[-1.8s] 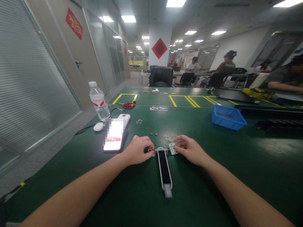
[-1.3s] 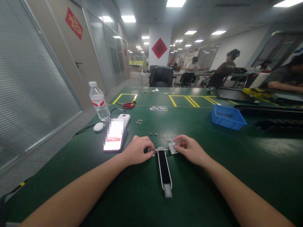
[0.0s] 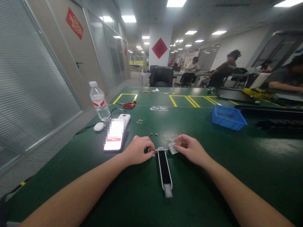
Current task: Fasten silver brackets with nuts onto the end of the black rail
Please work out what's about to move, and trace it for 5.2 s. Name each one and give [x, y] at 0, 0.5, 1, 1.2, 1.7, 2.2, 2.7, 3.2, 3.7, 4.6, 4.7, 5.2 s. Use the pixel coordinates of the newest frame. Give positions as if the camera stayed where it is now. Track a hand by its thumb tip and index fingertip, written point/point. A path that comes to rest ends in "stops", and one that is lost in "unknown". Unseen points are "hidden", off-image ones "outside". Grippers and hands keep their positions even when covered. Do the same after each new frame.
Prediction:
small metal nut: [151, 134] [151, 134] [151, 134] [151, 134] [151, 134] [151, 134] [151, 134] [151, 134] hidden hidden [154, 137] [153, 148]
left hand: [153, 152]/[154, 152] [152, 152]/[154, 152] [152, 152]/[154, 152] [153, 152]/[154, 151] [153, 152]/[154, 151] [154, 152]/[154, 151] [154, 152]/[154, 151] [147, 142]/[153, 130] [143, 140]/[150, 130] unknown
right hand: [174, 147]/[175, 143] [173, 149]/[171, 146] [173, 151]/[168, 149] [173, 151]/[168, 150] [171, 151]/[168, 151] [171, 151]/[168, 151] [170, 151]/[168, 152] [171, 147]/[169, 146] [171, 148]/[168, 148] [171, 149]/[168, 150] stops

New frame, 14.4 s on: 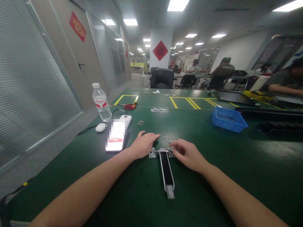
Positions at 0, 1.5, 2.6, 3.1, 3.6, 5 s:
left hand: [152, 141]/[160, 136] [168, 155]/[166, 146] [157, 153]/[158, 152] stops
right hand: [174, 150]/[170, 148] [170, 156]/[171, 158] [173, 153]/[169, 147] [174, 153]/[169, 149] [173, 153]/[169, 149] [172, 150]/[168, 147]

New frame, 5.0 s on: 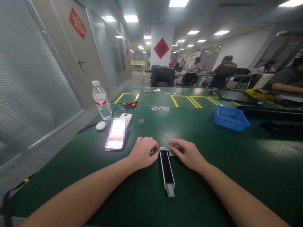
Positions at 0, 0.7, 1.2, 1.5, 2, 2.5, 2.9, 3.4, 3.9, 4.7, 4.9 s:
right hand: [172, 148]/[169, 146] [172, 151]/[170, 152] [171, 148]/[171, 149] [171, 149]/[173, 152] [173, 152]/[171, 150] [173, 148]/[171, 149] [173, 150]/[172, 152] [174, 152]/[172, 151] [172, 148]/[172, 152] [172, 149]/[171, 152] [171, 149]/[170, 150]

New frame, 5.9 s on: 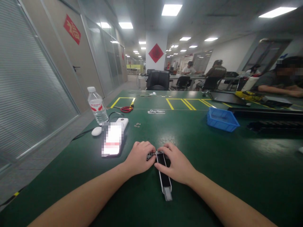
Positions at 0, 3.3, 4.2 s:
black rail with silver frame: [164, 174] outside hidden
silver bracket: [150, 156] [271, 155] [270, 155]
right hand: [158, 163]/[158, 152] [284, 157]/[291, 154] [283, 164]/[271, 152]

